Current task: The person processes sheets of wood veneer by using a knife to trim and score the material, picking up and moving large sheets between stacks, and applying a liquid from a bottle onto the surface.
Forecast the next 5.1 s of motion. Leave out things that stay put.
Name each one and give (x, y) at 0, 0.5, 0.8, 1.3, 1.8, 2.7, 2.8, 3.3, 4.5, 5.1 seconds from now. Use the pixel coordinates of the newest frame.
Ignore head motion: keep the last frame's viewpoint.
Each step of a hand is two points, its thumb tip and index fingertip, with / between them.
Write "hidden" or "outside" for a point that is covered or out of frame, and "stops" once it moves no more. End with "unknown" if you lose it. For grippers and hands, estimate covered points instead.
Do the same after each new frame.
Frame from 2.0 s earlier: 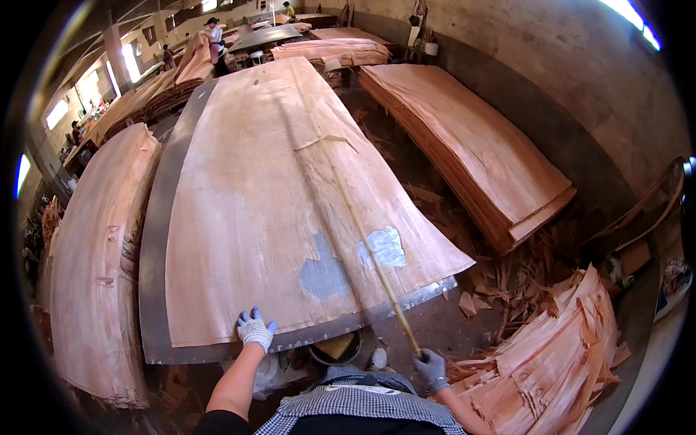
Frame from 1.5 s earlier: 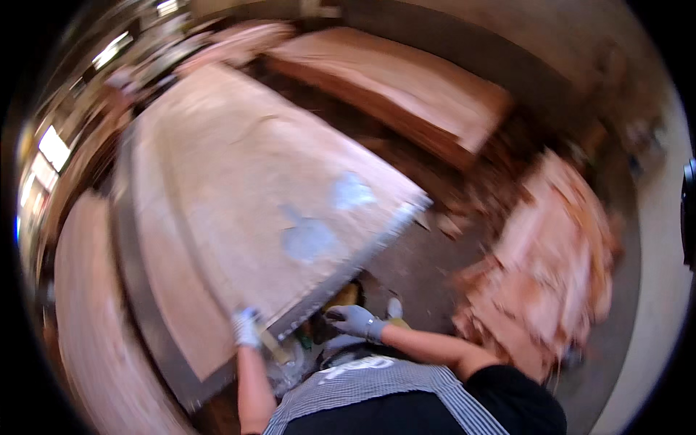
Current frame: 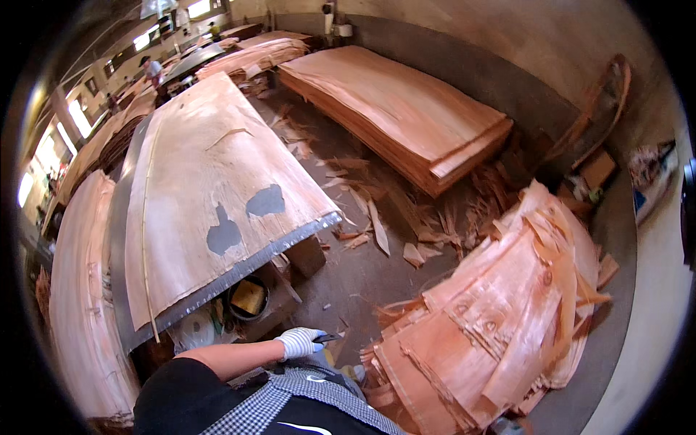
black utility knife: (324, 338) (354, 284) (354, 246) (402, 159) (329, 172) (307, 114) (302, 112) (302, 95) (303, 83) (306, 84)
plastic bottle with green cap: (506, 426) (440, 345) (370, 254) (413, 139) (408, 132) (358, 59) (352, 48) (363, 82) (334, 60) (333, 62)
left hand: (323, 347)/(323, 339) (349, 292)/(356, 286) (362, 247)/(370, 248) (408, 163)/(418, 168) (339, 168)/(344, 174) (311, 112)/(313, 116) (307, 110)/(308, 114) (306, 93)/(306, 96) (306, 83)/(306, 85) (311, 82)/(311, 86)
right hand: (515, 411)/(522, 413) (494, 366)/(505, 361) (409, 265)/(414, 253) (407, 152)/(410, 138) (410, 141)/(416, 134) (362, 63)/(365, 60) (356, 53)/(358, 50) (361, 82)/(364, 85) (326, 61)/(331, 63) (325, 62)/(332, 65)

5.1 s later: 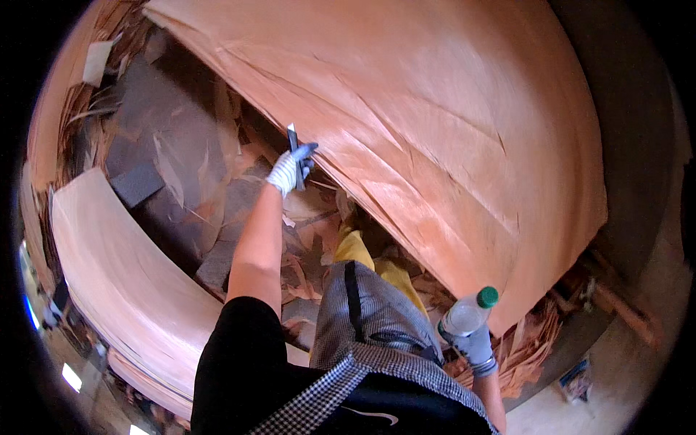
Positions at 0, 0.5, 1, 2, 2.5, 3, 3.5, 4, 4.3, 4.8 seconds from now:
black utility knife: (295, 150) (346, 164) (398, 189) (436, 295) (487, 299) (459, 385) (454, 406) (424, 408) (417, 418) (441, 416)
plastic bottle with green cap: (467, 314) (454, 339) (447, 346) (429, 378) (448, 393) (442, 407) (454, 421) (428, 431) outside outside
left hand: (313, 145)/(315, 148) (356, 173)/(354, 171) (401, 195)/(394, 193) (426, 302)/(424, 297) (480, 303)/(478, 300) (457, 386)/(454, 384) (451, 409)/(447, 406) (422, 411)/(421, 407) (416, 421)/(415, 416) (437, 419)/(435, 416)
right hand: (445, 333)/(459, 313) (433, 357)/(448, 332) (432, 362)/(445, 342) (419, 378)/(424, 376) (447, 394)/(446, 391) (446, 405)/(440, 407) (456, 419)/(453, 421) outside outside outside

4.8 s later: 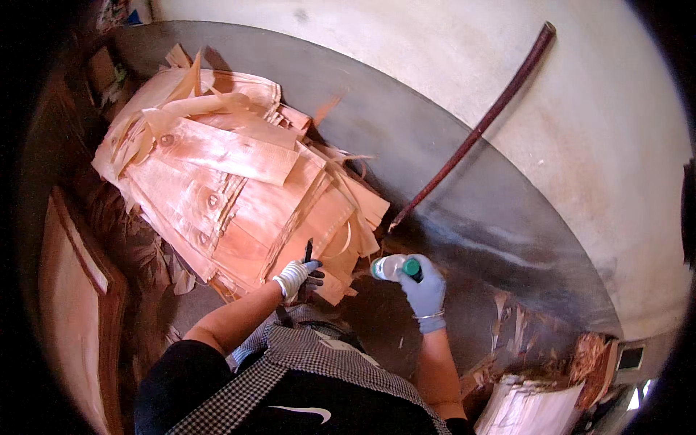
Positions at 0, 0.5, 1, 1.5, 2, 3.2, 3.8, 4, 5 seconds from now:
black utility knife: (308, 253) (251, 297) (307, 353) (321, 366) (315, 340) outside outside outside outside
plastic bottle with green cap: (394, 268) (372, 157) (321, 137) (322, 135) (328, 136) (297, 364) hidden hidden hidden
left hand: (321, 265)/(322, 268) (265, 293)/(267, 292) (317, 345)/(315, 341) (325, 357)/(323, 353) (328, 340)/(326, 339) outside outside outside outside
right hand: (404, 271)/(414, 259) (372, 151)/(377, 143) (320, 127)/(325, 122) (324, 129)/(326, 119) (326, 130)/(328, 123) (299, 356)/(291, 352) (309, 345)/(303, 342) (312, 345)/(306, 342) (323, 353)/(314, 347)

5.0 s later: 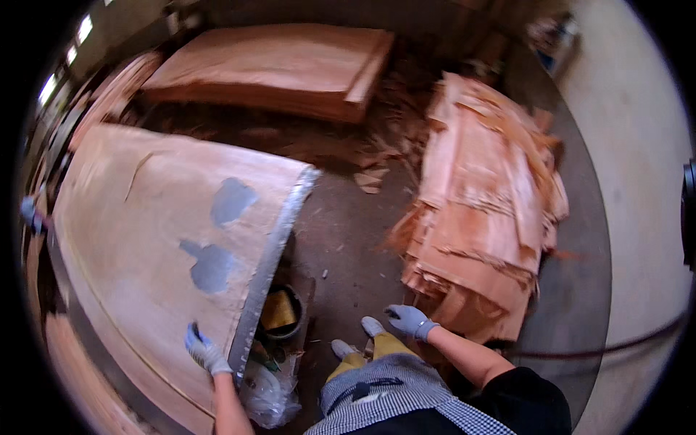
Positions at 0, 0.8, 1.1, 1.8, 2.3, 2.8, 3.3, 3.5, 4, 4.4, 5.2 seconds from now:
black utility knife: (196, 330) (506, 241) (517, 230) (448, 171) (482, 176) (439, 147) (405, 165) (394, 173) (391, 170) (369, 174) (324, 24)
tapered veneer piece with a knot: (524, 190) (524, 190) (521, 192) (407, 174) (375, 198) (375, 198) (375, 198) (375, 198) (375, 198) (364, 185) (297, 61)
left hand: (205, 330)/(199, 323) (377, 300)/(376, 289) (379, 288)/(378, 281) (405, 160)/(404, 161) (355, 180)/(352, 182) (351, 164)/(349, 169) (353, 178)/(351, 179) (351, 192)/(341, 189) (343, 199)/(331, 199) (354, 198)/(339, 198) (294, 106)/(282, 113)
right hand: (389, 321)/(388, 313) (503, 247)/(506, 248) (516, 234)/(518, 234) (465, 187)/(458, 187) (471, 158)/(468, 161) (434, 149)/(430, 149) (404, 166)/(402, 168) (391, 174)/(392, 177) (384, 178)/(387, 179) (370, 175)/(366, 173) (316, 22)/(311, 22)

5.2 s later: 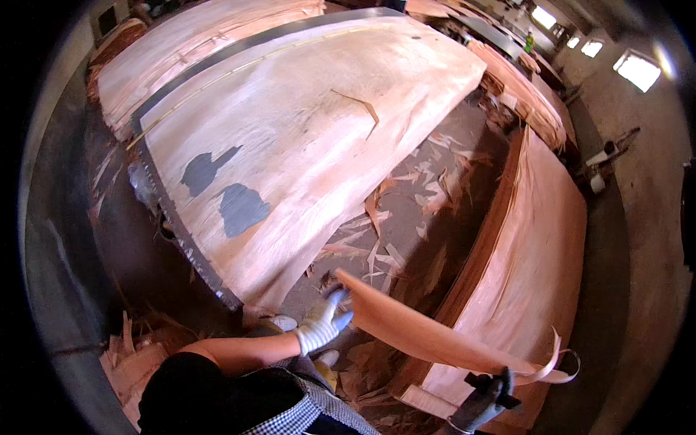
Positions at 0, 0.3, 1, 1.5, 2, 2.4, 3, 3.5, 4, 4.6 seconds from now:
black utility knife: (492, 390) (534, 343) (476, 134) (423, 144) (376, 148) (355, 135) (389, 83) (520, 126) (516, 98) (514, 81)
tapered veneer piece with a knot: (424, 335) (447, 293) (337, 135) (302, 180) (302, 184) (274, 143) (308, 129) (455, 110) (466, 72) (467, 75)
left hand: (349, 314)/(347, 294) (355, 274)/(363, 257) (280, 151)/(279, 135) (250, 209)/(243, 208) (265, 194)/(246, 189) (208, 126)/(211, 121) (259, 194)/(245, 184) (446, 80)/(440, 78) (506, 77)/(506, 78) (473, 59)/(472, 59)
right hand: (501, 378)/(507, 366) (543, 336)/(549, 318) (473, 121)/(465, 111) (416, 151)/(409, 149) (371, 150)/(370, 137) (338, 130)/(338, 118) (380, 81)/(374, 70) (516, 130)/(510, 118) (519, 100)/(511, 103) (513, 81)/(513, 81)

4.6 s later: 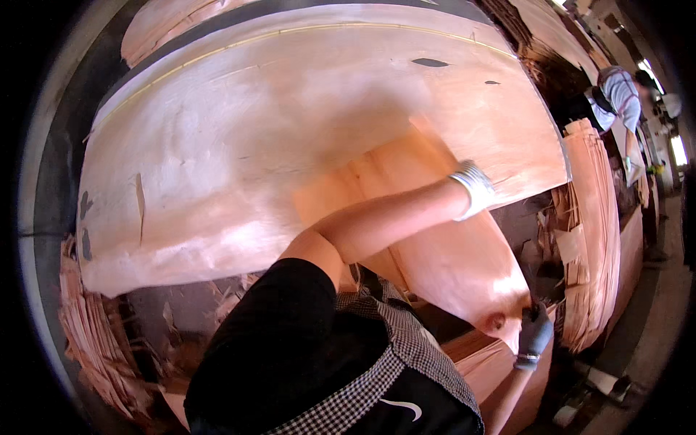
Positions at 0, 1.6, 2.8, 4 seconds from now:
black utility knife: (533, 311) (474, 50) (430, 86) (483, 84)
tapered veneer piece with a knot: (419, 228) (434, 72) (426, 73) (431, 72)
left hand: (467, 202)/(470, 200) (446, 86)/(436, 74) (430, 68)/(425, 59) (429, 70)/(427, 62)
right hand: (529, 311)/(532, 309) (476, 54)/(470, 49) (432, 89)/(425, 85) (489, 86)/(485, 82)

